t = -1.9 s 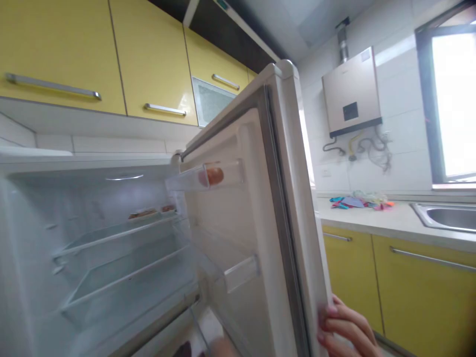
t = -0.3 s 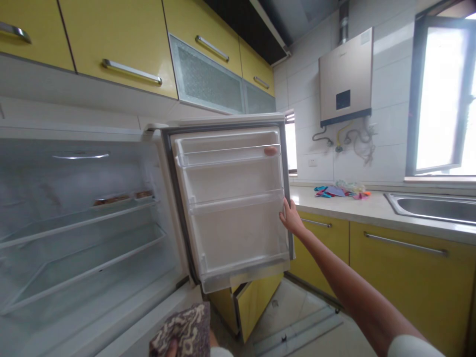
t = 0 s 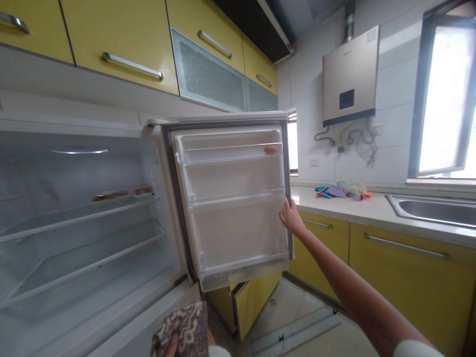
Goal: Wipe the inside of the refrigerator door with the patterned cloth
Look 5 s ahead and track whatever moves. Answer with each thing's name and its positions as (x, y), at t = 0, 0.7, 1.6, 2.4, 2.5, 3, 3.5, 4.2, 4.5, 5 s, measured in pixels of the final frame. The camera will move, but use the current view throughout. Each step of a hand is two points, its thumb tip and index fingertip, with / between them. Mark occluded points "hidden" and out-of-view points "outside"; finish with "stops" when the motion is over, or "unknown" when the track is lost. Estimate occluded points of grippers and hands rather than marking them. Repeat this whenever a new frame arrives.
brown patterned cloth: hidden (231, 275) (221, 283) (233, 284) (254, 280) (252, 283) (260, 282) (272, 280) (262, 282) (216, 288)
right hand: (281, 213)/(283, 198) (268, 255)/(260, 245) (220, 288)/(222, 273) (233, 290)/(233, 275) (256, 284)/(254, 273) (251, 287)/(249, 275) unknown

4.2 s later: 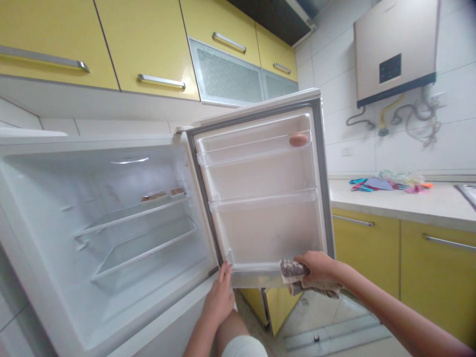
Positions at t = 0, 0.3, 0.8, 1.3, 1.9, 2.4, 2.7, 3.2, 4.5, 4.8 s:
brown patterned cloth: (303, 278) (292, 278) (246, 280) (275, 280) (279, 271) (248, 275) (273, 276) hidden (251, 265) (246, 260)
right hand: (307, 282)/(300, 270) (293, 283)/(289, 270) (243, 287)/(243, 274) (276, 287)/(272, 271) (278, 266)/(278, 262) (246, 278)/(241, 275) (279, 275)/(270, 276) unknown

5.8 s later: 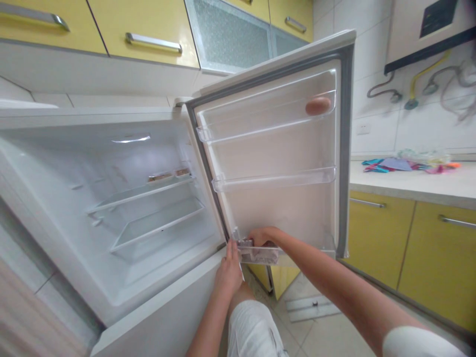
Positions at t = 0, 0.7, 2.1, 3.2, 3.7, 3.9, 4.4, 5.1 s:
brown patterned cloth: (257, 252) (293, 252) (300, 242) (249, 242) (259, 248) (273, 247) (304, 247) (290, 196)
right hand: (257, 257)/(250, 252) (290, 252)/(284, 250) (293, 240)/(294, 234) (241, 244)/(245, 240) (261, 247)/(259, 246) (278, 246)/(272, 247) (310, 241)/(303, 244) (303, 195)/(296, 192)

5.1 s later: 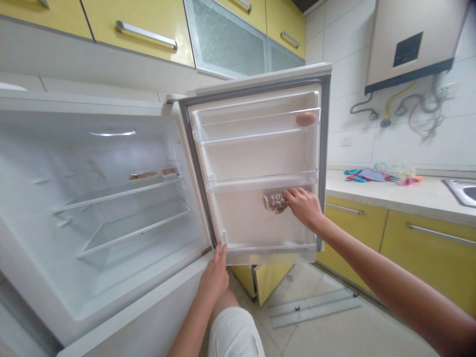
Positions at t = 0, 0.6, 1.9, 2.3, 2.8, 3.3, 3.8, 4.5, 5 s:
brown patterned cloth: (278, 201) (275, 225) (251, 203) (283, 199) (233, 207) (250, 227) (243, 213) (286, 198) (249, 201)
right hand: (291, 201)/(284, 197) (284, 232)/(272, 231) (251, 213)/(245, 196) (278, 208)/(284, 192) (232, 218)/(223, 203) (250, 237)/(245, 239) (246, 222)/(235, 219) (282, 208)/(288, 192) (241, 211)/(245, 196)

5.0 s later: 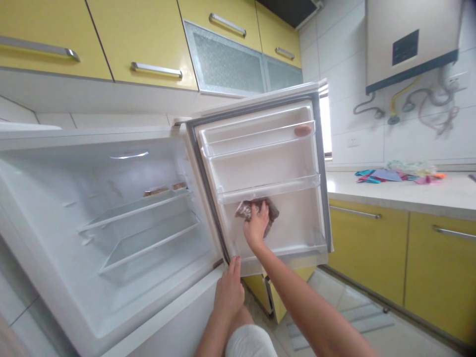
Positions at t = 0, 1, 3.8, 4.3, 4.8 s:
brown patterned cloth: (257, 211) (285, 239) (258, 280) (270, 280) (259, 273)
left hand: (235, 286)/(239, 260) (234, 286)/(239, 260) (244, 271)/(256, 264) (256, 265)/(267, 264) (280, 278)/(258, 270)
right hand: (250, 222)/(252, 206) (279, 242)/(282, 239) (286, 263)/(283, 266) (286, 262)/(282, 257) (286, 259)/(281, 255)

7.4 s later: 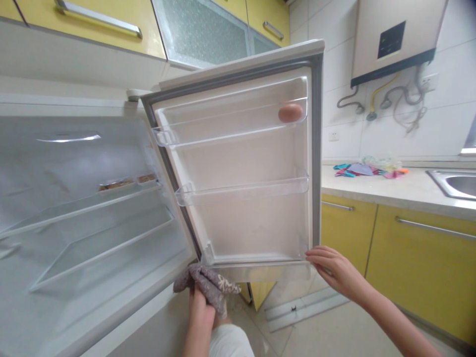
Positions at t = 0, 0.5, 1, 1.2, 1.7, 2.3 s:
brown patterned cloth: (206, 284) (237, 283) (214, 277) (204, 274) (211, 279) (308, 280)
left hand: (199, 276)/(202, 274) (229, 273)/(232, 273) unknown
right hand: (314, 265)/(303, 262) (318, 265)/(303, 258) (318, 267)/(304, 260) (318, 268)/(304, 261) (318, 268)/(304, 258) (317, 265)/(306, 252)

